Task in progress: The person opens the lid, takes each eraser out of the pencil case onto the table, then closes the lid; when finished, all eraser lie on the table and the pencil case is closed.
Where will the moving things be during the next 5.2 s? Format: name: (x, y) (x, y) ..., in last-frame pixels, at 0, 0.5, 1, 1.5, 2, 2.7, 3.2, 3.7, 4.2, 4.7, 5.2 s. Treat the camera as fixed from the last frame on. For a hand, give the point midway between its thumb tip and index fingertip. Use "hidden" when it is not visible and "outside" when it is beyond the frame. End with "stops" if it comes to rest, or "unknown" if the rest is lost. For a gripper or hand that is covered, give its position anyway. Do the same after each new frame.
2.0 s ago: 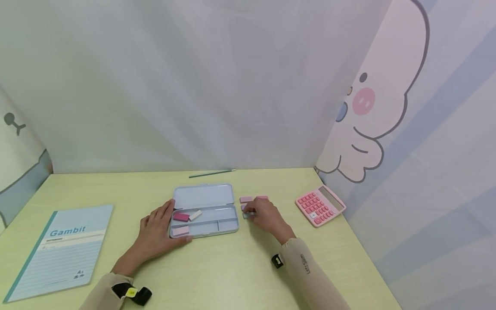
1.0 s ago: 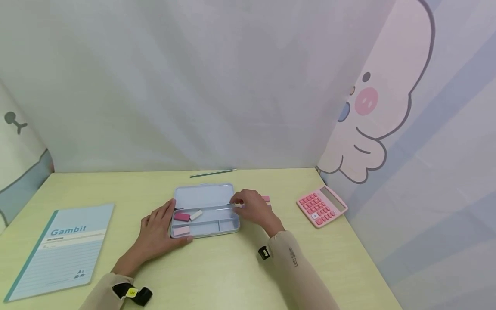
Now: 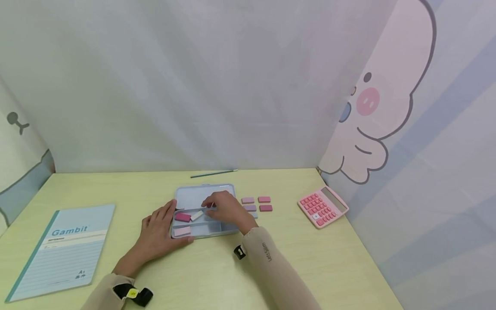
white eraser: (197, 215) (197, 215) (197, 215) (198, 214) (206, 211) (225, 211) (241, 211) (252, 211) (263, 214) stops
right hand: (202, 212) (195, 217) (195, 218) (198, 215) (207, 214) (227, 216) (243, 215) (254, 216) (264, 218) stops

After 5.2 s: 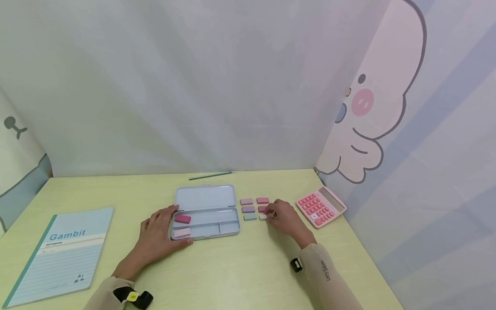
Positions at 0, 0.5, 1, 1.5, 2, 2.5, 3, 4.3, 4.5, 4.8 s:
right hand: (266, 220) (267, 219) (267, 218) (258, 209) (237, 207) (217, 208) (203, 212) (183, 222) stops

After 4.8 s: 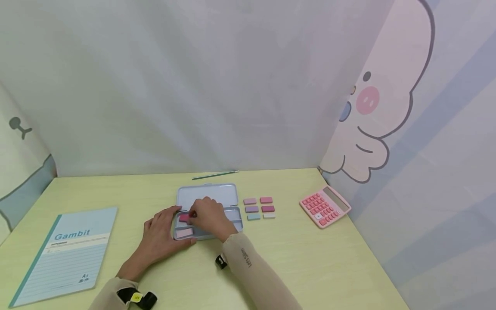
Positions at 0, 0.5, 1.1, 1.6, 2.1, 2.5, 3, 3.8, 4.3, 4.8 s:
dark pink eraser: (185, 218) (194, 216) (211, 218) (226, 222) (237, 222) (249, 223) (255, 226) stops
right hand: (185, 223) (193, 220) (212, 222) (227, 227) (240, 226) (252, 227) (259, 228) (259, 226) (259, 226) (248, 221)

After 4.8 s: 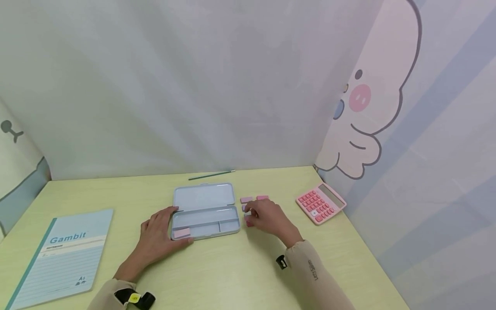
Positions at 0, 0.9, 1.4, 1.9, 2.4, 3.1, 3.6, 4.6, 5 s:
pale pink eraser: (181, 232) (181, 232) (181, 232) (179, 233) (179, 233) (179, 233) (179, 233) (186, 228) (200, 224)
right hand: (245, 219) (197, 226) (182, 230) (180, 235) (180, 236) (179, 237) (181, 236) (187, 227) (202, 224)

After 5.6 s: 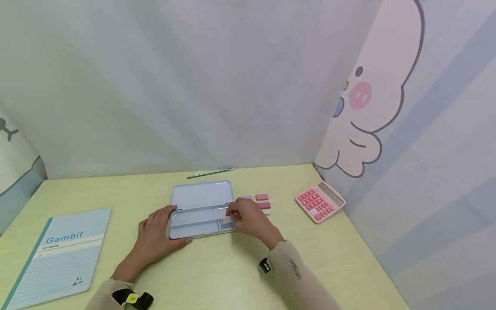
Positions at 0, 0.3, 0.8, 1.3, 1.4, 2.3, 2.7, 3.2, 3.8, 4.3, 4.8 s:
pale pink eraser: (228, 220) (242, 218) (257, 218) (265, 220) (267, 220) (267, 219) (266, 218) (264, 219) (264, 219) (264, 219) hidden
right hand: (232, 221) (243, 220) (260, 220) (269, 221) (270, 221) (269, 221) (268, 220) (266, 216) (256, 201) (237, 196) (224, 188)

